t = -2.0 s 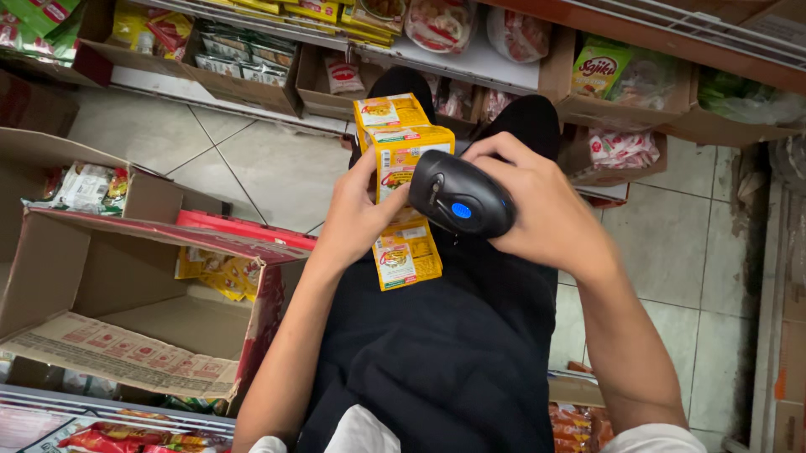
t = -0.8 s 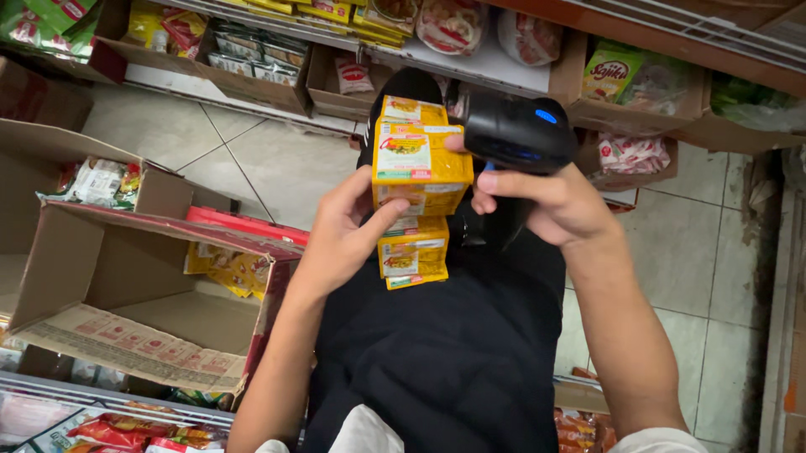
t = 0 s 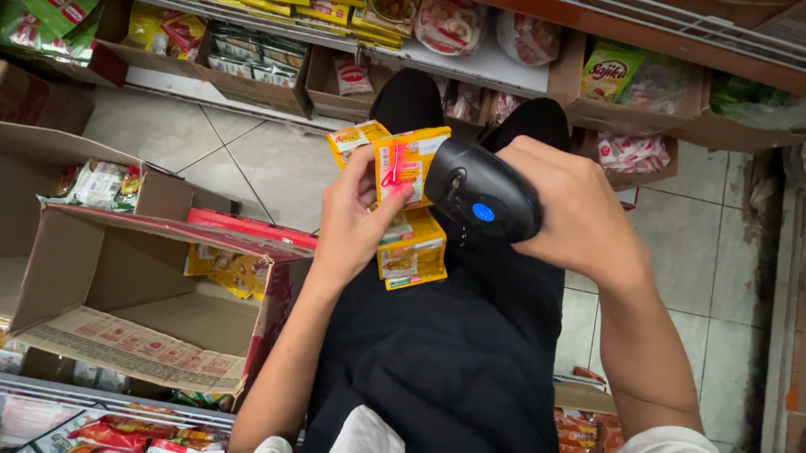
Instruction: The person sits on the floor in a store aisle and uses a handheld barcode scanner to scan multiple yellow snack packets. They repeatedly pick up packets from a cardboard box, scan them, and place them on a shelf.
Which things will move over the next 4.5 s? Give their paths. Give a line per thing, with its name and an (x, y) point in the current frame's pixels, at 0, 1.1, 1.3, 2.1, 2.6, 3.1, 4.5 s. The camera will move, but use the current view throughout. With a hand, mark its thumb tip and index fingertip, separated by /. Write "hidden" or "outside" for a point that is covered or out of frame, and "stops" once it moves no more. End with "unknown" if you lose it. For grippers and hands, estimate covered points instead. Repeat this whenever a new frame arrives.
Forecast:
black barcode scanner: (484, 194) (567, 136) (548, 136) (496, 188) (506, 176) (545, 163) (557, 134)
strip of yellow Masako packets: (405, 199) (425, 192) (426, 202) (423, 203) (429, 200) (448, 201) (449, 200)
left hand: (410, 189)/(396, 154) (427, 204)/(419, 153) (426, 199)/(412, 151) (426, 191)/(406, 134) (434, 193)/(413, 128) (387, 196)/(372, 132) (436, 225)/(426, 201)
right hand: (505, 226)/(494, 173) (517, 198)/(500, 149) (503, 191)/(509, 145) (517, 227)/(508, 172) (486, 224)/(480, 152) (510, 215)/(506, 166) (526, 186)/(511, 146)

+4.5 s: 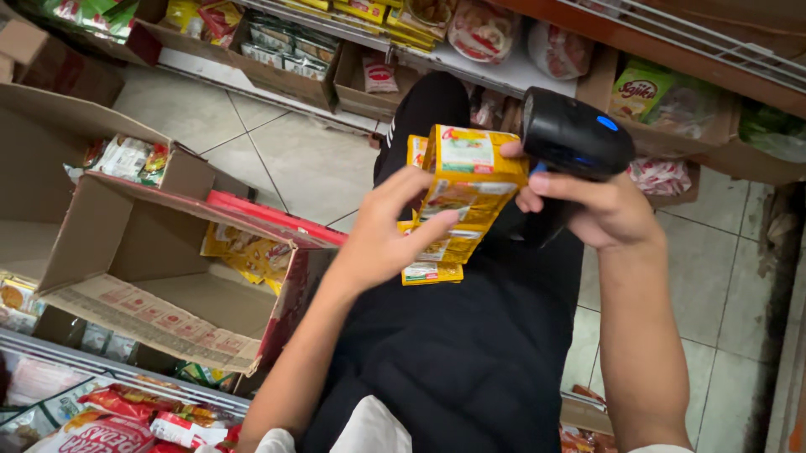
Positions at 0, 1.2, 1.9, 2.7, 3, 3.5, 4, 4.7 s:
black barcode scanner: (573, 136) (521, 202) (490, 141) (538, 136) (544, 195) (530, 182) (503, 225) (503, 242)
strip of yellow Masako packets: (460, 196) (446, 210) (435, 200) (438, 201) (440, 201) (434, 205) stops
left hand: (445, 221)/(436, 196) (442, 204)/(435, 168) (423, 192)/(411, 151) (431, 216)/(419, 149) (437, 222)/(418, 144) (430, 217)/(432, 187) (435, 223)/(435, 186) (431, 220)/(426, 174)
right hand: (539, 186)/(526, 145) (541, 238)/(530, 190) (466, 159)/(461, 137) (509, 170)/(503, 150) (515, 249)/(490, 212) (508, 220)/(514, 182) (529, 255)/(512, 215) (503, 271)/(487, 229)

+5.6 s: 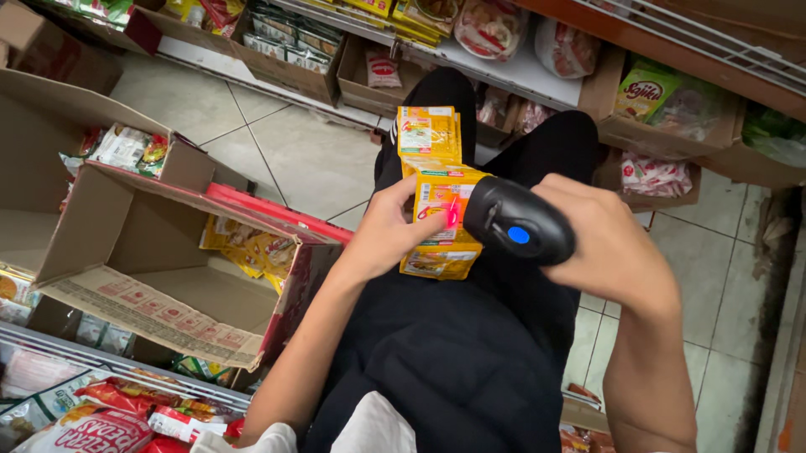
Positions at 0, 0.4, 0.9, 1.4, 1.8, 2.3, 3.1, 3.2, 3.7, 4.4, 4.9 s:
black barcode scanner: (518, 221) (507, 235) (512, 237) (549, 197) (532, 216) (518, 225) (517, 237) (516, 237) (541, 195) (515, 223) (510, 232)
left hand: (449, 216)/(454, 182) (446, 217)/(454, 183) (438, 207)/(444, 169) (456, 225)/(460, 180) (457, 219)/(460, 178) (458, 224)/(460, 180) (461, 222)/(461, 179) (463, 226)/(463, 174) (460, 226)/(461, 201) (455, 216)/(455, 181) (453, 214)/(451, 182)
right hand: (543, 259)/(528, 213) (534, 268)/(520, 219) (514, 269)/(491, 222) (518, 249)/(513, 192) (547, 249)/(541, 215) (541, 258)/(522, 215) (528, 266)/(503, 221) (513, 269)/(499, 228) (513, 244)/(507, 206) (543, 254)/(526, 215) (536, 261)/(519, 219)

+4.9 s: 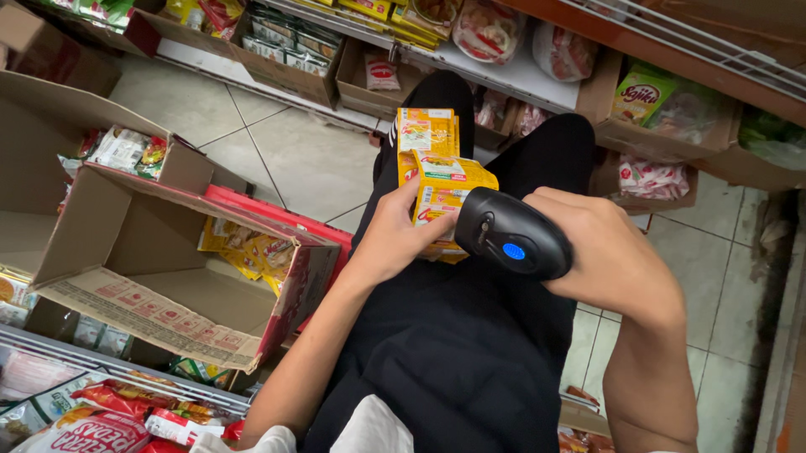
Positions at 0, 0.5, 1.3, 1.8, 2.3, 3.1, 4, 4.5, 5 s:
black barcode scanner: (513, 235) (519, 245) (534, 209) (513, 237) (524, 224) (686, 62) (551, 111) outside hidden
strip of yellow Masako packets: (438, 186) (453, 184) (454, 181) (449, 174) (449, 177) (475, 123) (422, 90) outside outside
left hand: (454, 216)/(452, 184) (448, 200)/(455, 165) (465, 222)/(469, 190) (453, 222)/(463, 182) (458, 211)/(463, 177) (445, 51)/(478, 72) outside outside unknown
right hand: (538, 265)/(521, 222) (520, 278)/(492, 232) (543, 238)/(538, 206) (541, 270)/(520, 225) (524, 258)/(509, 210) (630, 125)/(620, 53) (522, 151)/(495, 110) outside unknown

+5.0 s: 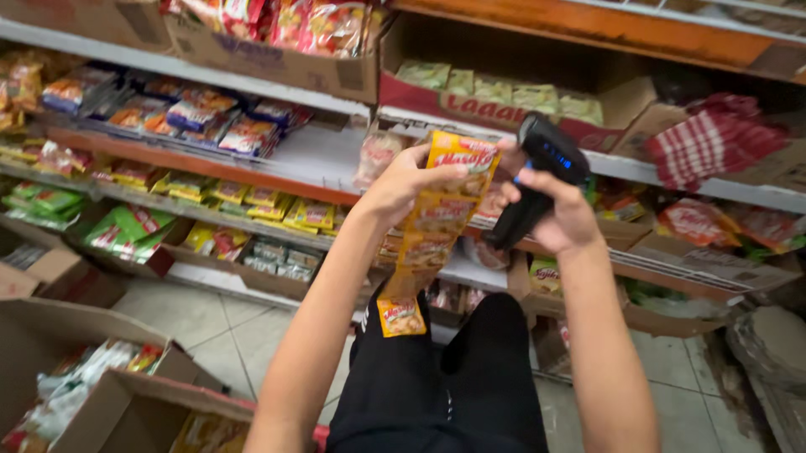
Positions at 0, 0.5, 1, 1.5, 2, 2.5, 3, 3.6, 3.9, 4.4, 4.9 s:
black barcode scanner: (549, 152) (602, 95) (598, 151) (560, 240) (560, 288) (539, 324) (545, 318) (533, 310) (521, 347) (514, 330) (515, 302)
strip of yellow Masako packets: (436, 224) (494, 204) (490, 225) (492, 273) (494, 327) (493, 293) (481, 327) (480, 326) (459, 289) (469, 329) (464, 311)
left hand: (462, 169)/(469, 153) (492, 98)/(500, 113) (507, 149)/(513, 150) (489, 243)/(492, 244) (497, 298)/(476, 277) (484, 292)/(486, 279) (460, 300)/(429, 267) (473, 332)/(473, 316) (465, 299)/(453, 284) (472, 322)/(444, 283) (466, 298)/(463, 278)
right hand: (520, 171)/(500, 138) (559, 112)/(560, 80) (557, 160)/(567, 133) (529, 257)/(539, 239) (526, 307)/(540, 283) (513, 331)/(515, 323) (518, 334)/(518, 312) (500, 322)/(507, 305) (499, 350)/(500, 339) (510, 340)/(474, 324) (488, 302)/(475, 290)

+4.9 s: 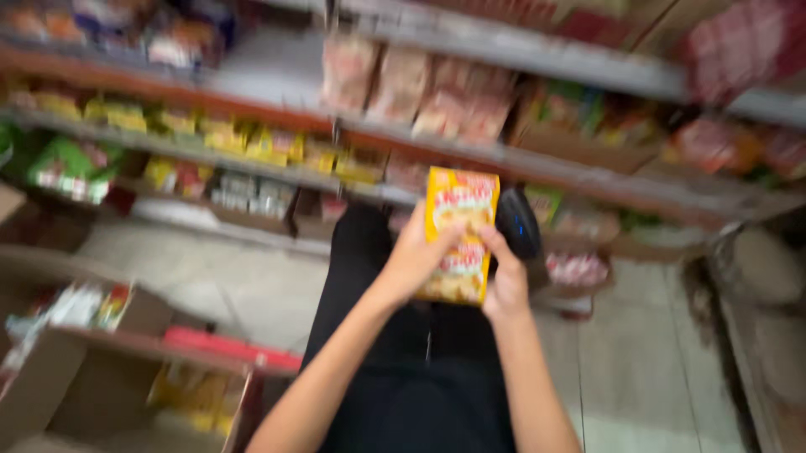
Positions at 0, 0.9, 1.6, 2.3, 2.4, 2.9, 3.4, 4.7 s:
black barcode scanner: (519, 223) outside hidden outside outside (297, 85) (312, 387) (335, 391)
strip of yellow Masako packets: (458, 234) outside outside outside outside hidden hidden hidden
strip of yellow Masako packets: (198, 396) (198, 396) (198, 396) (198, 396) (198, 396) (198, 396) (198, 396) (272, 411)
left hand: (461, 224)/(457, 199) outside outside outside unknown
right hand: (487, 225)/(471, 210) outside unknown

